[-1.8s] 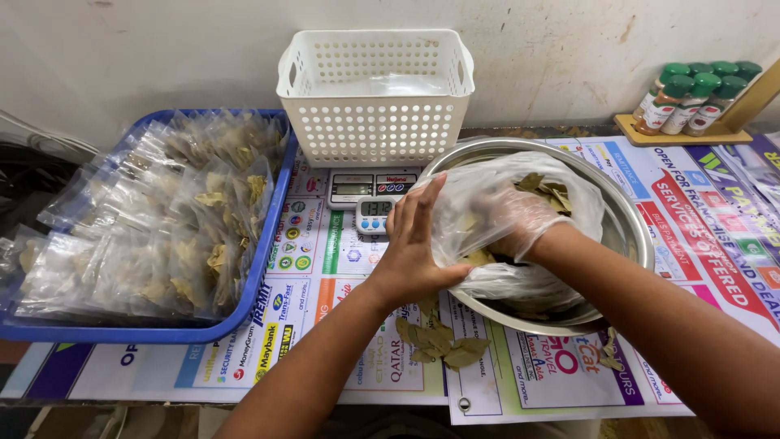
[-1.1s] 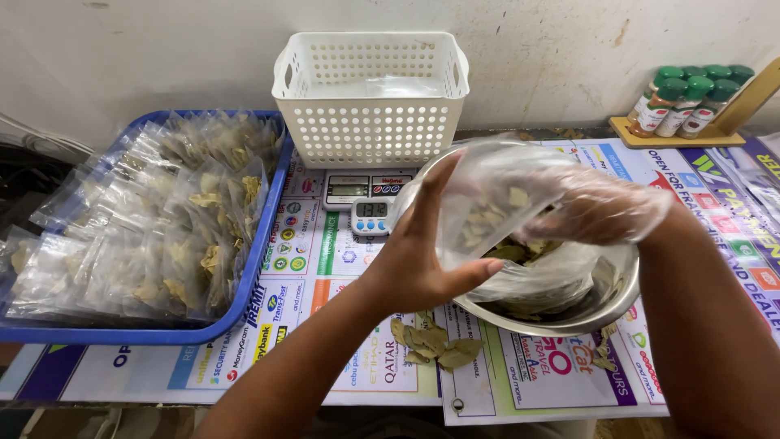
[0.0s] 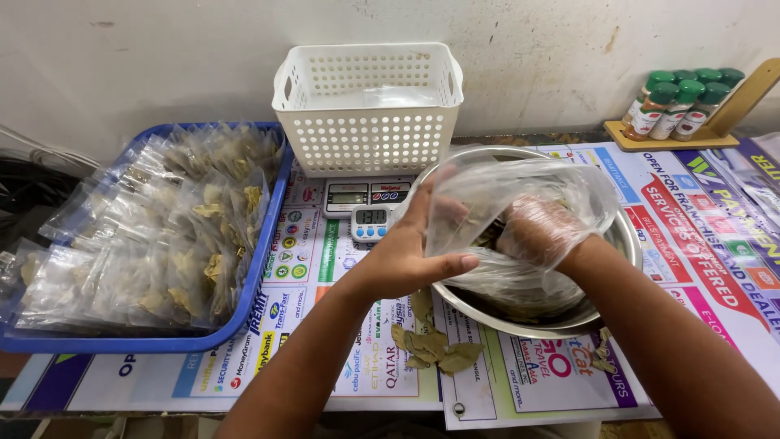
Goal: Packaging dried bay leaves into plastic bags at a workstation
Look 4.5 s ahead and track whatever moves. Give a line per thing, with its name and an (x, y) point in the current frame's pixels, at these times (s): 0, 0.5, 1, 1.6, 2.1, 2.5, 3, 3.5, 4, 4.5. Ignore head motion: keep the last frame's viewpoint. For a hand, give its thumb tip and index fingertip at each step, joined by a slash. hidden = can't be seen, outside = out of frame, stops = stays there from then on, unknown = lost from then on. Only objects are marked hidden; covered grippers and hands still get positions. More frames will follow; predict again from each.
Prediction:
small clear plastic bag: (461, 210) (466, 210) (466, 219) (468, 222) (468, 229) (455, 216) (456, 220) (454, 226) (458, 227) (460, 229)
bunch of dried bay leaves: hidden (543, 179) (542, 146) (503, 165) (504, 191) hidden hidden hidden hidden hidden
bunch of dried bay leaves: hidden hidden hidden hidden hidden hidden hidden hidden (542, 206) (555, 186)
left hand: (476, 265)/(453, 168) (476, 255)/(448, 178) (485, 269)/(442, 180) (486, 269)/(443, 185) (485, 267)/(442, 186) (476, 256)/(425, 178) (478, 257)/(419, 177) (460, 255)/(422, 178) (471, 259)/(428, 184) (467, 261)/(444, 183)
right hand: (479, 248)/(498, 236) (547, 185)/(529, 169) (537, 157)/(534, 130) (493, 188)/(487, 164) (516, 179)/(504, 157) (564, 160)/(547, 148) (531, 273)/(478, 250) (510, 282)/(501, 261) (559, 192)/(541, 189) (568, 179)/(562, 167)

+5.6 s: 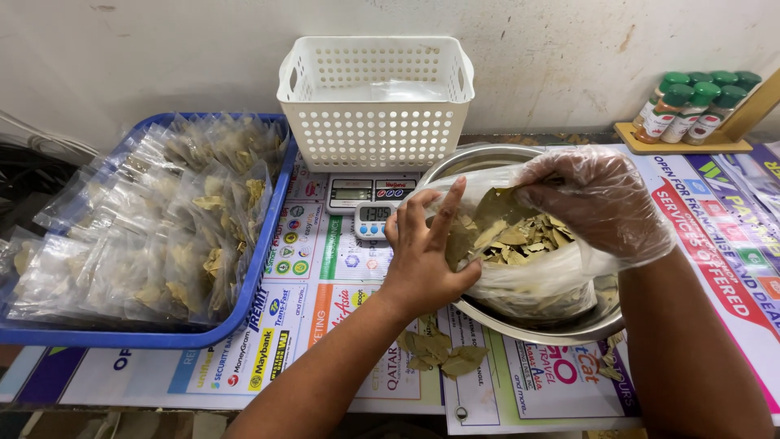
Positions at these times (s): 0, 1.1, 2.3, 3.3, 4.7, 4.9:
small clear plastic bag: (470, 229) (467, 209) (488, 230) (478, 237) (460, 212) (458, 213)
left hand: (478, 266)/(463, 183) (432, 216)/(412, 166) (459, 232)/(476, 203) (480, 249)/(490, 211) (449, 222)/(461, 185) (449, 228)/(468, 192)
right hand: (519, 192)/(515, 185) (519, 198)/(497, 162) (525, 190)/(486, 184) (506, 221)/(490, 199) (529, 264)/(517, 255) (541, 213)/(528, 212)

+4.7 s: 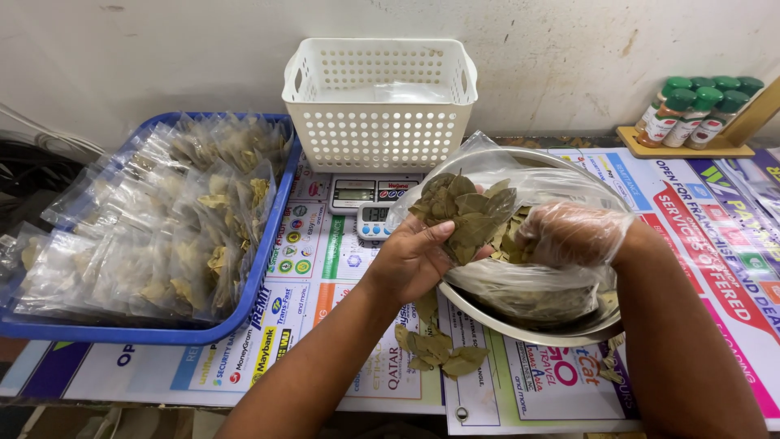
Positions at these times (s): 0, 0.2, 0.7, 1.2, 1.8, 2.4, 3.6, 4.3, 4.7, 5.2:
small clear plastic bag: (466, 213) (464, 215) (475, 225) (474, 222) (471, 218) (475, 226) (499, 215) (328, 160) (243, 186) (236, 197)
bunch of dried bay leaves: hidden (547, 211) (591, 135) (572, 142) (564, 144) (527, 184) hidden hidden hidden hidden
left hand: (455, 224)/(467, 187) (454, 230)/(474, 194) (463, 240)/(479, 199) (460, 238)/(476, 203) (456, 234)/(467, 186) (463, 238)/(480, 207) (453, 224)/(428, 153) (320, 159)/(315, 180) (228, 209)/(250, 195) (253, 236)/(268, 189)
right hand: (533, 267)/(522, 258) (546, 216)/(533, 214) (606, 136)/(615, 140) (594, 134)/(608, 143) (570, 142)/(578, 139) (502, 208)/(494, 197) (551, 209)/(532, 202) (546, 200)/(548, 158) (543, 203)/(538, 164) (545, 210)/(536, 173)

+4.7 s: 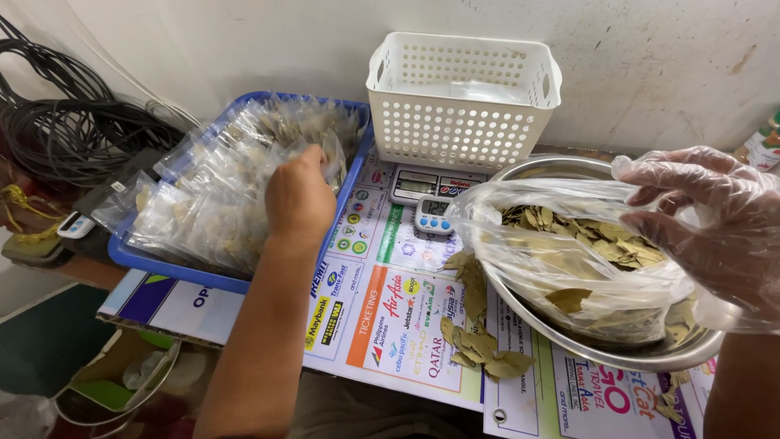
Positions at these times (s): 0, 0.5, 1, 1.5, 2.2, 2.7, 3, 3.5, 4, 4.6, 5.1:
small clear plastic bag: (319, 165) (311, 174) (327, 174) stops
small clear plastic bag: hidden hidden hidden hidden hidden hidden (433, 74) (547, 175) (554, 199) (558, 209) (536, 222)
left hand: (303, 184)/(324, 174) (321, 213)/(339, 171) (352, 192)/(349, 143) (543, 305)/(561, 260) (445, 85)/(453, 88) (428, 90)/(427, 91) (444, 49)/(418, 42) (524, 172)/(526, 169) (547, 210)/(550, 201) (580, 278)/(579, 173) (547, 280)/(559, 198)
right hand: (622, 217)/(622, 176) (624, 224)/(619, 185) (564, 325)/(557, 313) (595, 274)/(576, 252) (608, 270)/(578, 218) (600, 267)/(590, 220) (605, 264)/(584, 219) (627, 231)/(622, 211) (559, 242)/(577, 198) (575, 231)/(547, 191) (574, 259)/(534, 196)

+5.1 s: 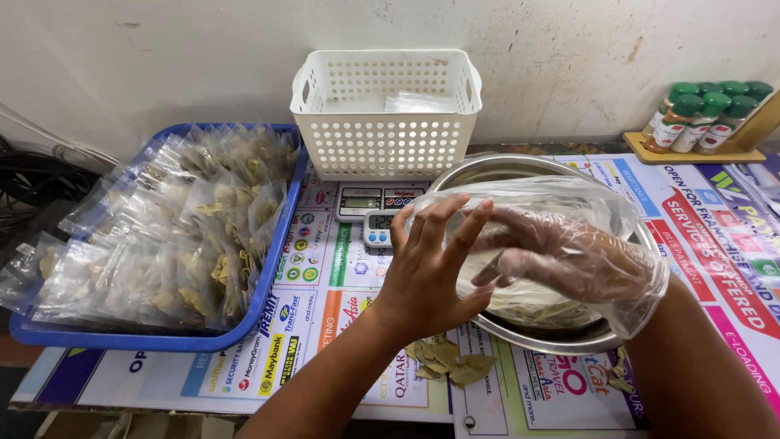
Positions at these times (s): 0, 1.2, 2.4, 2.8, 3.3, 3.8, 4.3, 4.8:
small clear plastic bag: (469, 232) (443, 227) (428, 213) (433, 214) (433, 214) (434, 216) (438, 218) (438, 178)
bunch of dried bay leaves: hidden hidden hidden hidden hidden hidden (507, 182) (512, 166)
left hand: (491, 284)/(486, 207) (455, 262)/(430, 176) (434, 253)/(400, 181) (434, 252)/(404, 180) (434, 253)/(406, 181) (434, 254)/(407, 182) (438, 257)/(412, 179) (436, 196)/(437, 180)
right hand: (506, 267)/(464, 207) (542, 270)/(511, 234) (462, 242)/(467, 233) (499, 211)/(487, 198) (492, 205)/(498, 200) (491, 247)/(485, 222) (489, 195)/(487, 177) (500, 180)/(491, 168)

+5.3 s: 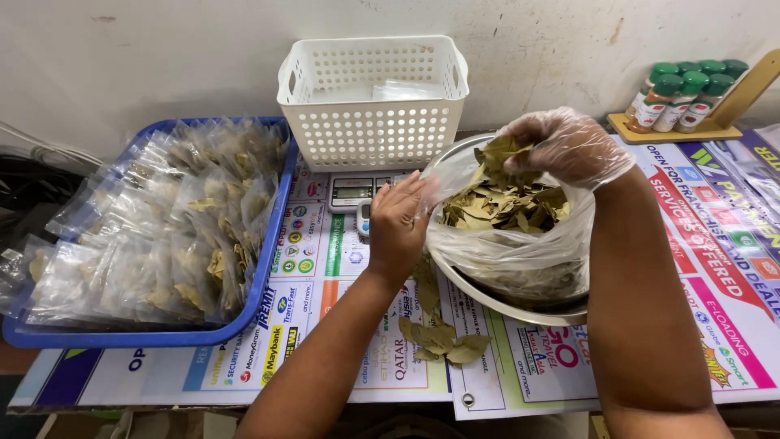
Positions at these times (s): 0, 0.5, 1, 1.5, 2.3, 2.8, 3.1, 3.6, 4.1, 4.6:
small clear plastic bag: (445, 183) (447, 190) (446, 188) (447, 185) (451, 190) (458, 198) (444, 195) stops
bunch of dried bay leaves: (505, 159) (498, 167) (487, 175) (488, 176) (499, 200) (510, 224) (508, 223) (500, 199) (495, 188) (484, 173)
left hand: (438, 202)/(438, 183) (442, 208)/(441, 185) (444, 204)/(436, 180) (433, 206)/(444, 188) (435, 206)/(448, 191) (468, 228)/(462, 178) (457, 219)/(432, 151) (438, 211)/(434, 153) stops
right hand: (502, 166)/(495, 149) (499, 171)/(491, 154) (485, 180)/(484, 171) (494, 177)/(491, 168) (502, 205)/(484, 188) (514, 229)/(479, 205) (513, 230)/(461, 188) (498, 189)/(474, 185) (490, 172)/(466, 171) (477, 176)/(460, 154)

